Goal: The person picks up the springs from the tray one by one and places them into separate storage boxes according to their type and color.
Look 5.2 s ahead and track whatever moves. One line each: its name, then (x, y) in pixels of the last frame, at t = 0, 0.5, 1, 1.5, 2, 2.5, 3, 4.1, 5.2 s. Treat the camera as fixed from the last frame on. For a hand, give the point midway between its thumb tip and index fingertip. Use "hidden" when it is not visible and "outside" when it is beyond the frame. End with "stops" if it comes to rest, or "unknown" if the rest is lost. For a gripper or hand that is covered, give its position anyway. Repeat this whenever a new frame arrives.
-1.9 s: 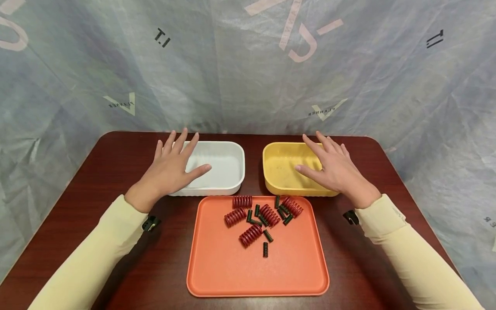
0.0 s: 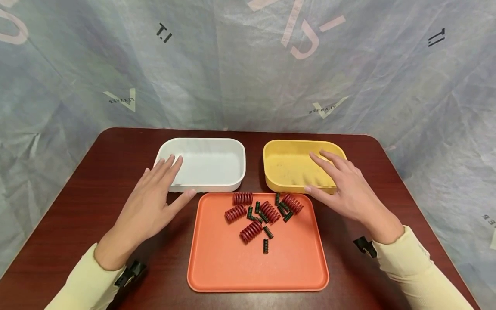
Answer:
left hand: (187, 175) (187, 187) (194, 202) (198, 210) (202, 215) stops
right hand: (310, 172) (309, 179) (306, 187) (306, 193) (305, 197) (305, 201) (302, 204) (296, 206) (294, 205)

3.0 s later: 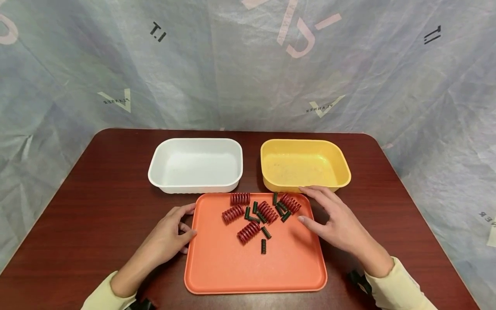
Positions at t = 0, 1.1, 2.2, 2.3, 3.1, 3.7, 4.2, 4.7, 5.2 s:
red coil spring: (290, 203) (290, 203) (289, 202) (289, 202) (294, 207) (294, 202) (302, 175) (301, 154) (298, 141)
right hand: (300, 204) (294, 205) (291, 205) (292, 204) (297, 207) (298, 201) (306, 174) (306, 153) (303, 139)

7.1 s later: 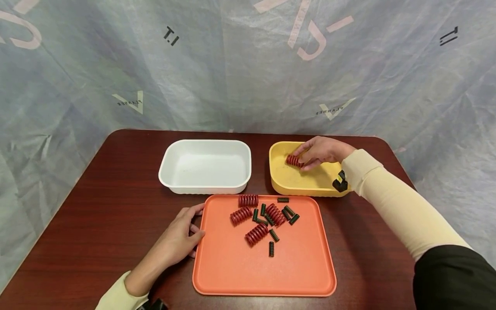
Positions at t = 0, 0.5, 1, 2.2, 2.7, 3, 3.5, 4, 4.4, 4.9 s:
right hand: (298, 159) (301, 154) (306, 153) (295, 189) (291, 199) (287, 204) (279, 211) (275, 212) stops

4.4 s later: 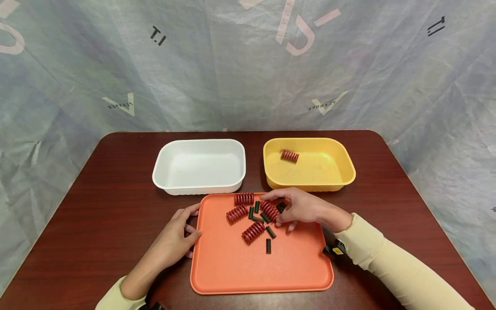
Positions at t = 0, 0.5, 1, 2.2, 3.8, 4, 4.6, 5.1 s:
red coil spring: (270, 211) (270, 210) (275, 201) (292, 160) (280, 160) (278, 164) (278, 166) (271, 167)
right hand: (269, 212) (269, 210) (276, 200) (294, 160) (281, 159) (279, 164) (281, 164) (281, 156)

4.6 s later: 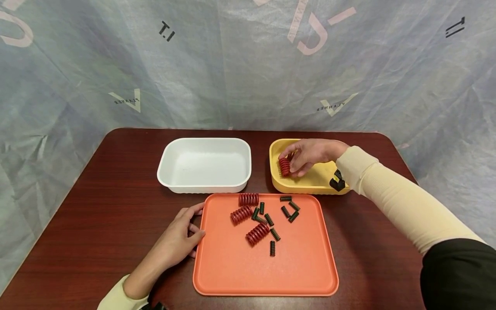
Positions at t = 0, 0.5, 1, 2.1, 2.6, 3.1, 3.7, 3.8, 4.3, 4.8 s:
right hand: (287, 165) (288, 157) (290, 156) (282, 182) (271, 196) (261, 201) (257, 199) (256, 199) (254, 201) (252, 204)

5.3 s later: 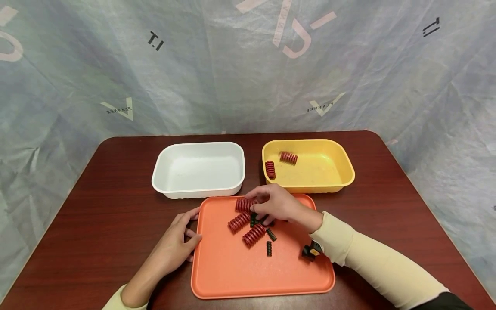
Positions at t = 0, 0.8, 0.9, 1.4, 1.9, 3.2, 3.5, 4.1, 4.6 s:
red coil spring: (245, 205) (251, 202) (254, 199) (270, 178) (281, 159) (285, 167) (283, 172) stops
right hand: (249, 205) (257, 199) (260, 196) (277, 176) (287, 157) (289, 162) (287, 165) (288, 163) (289, 157)

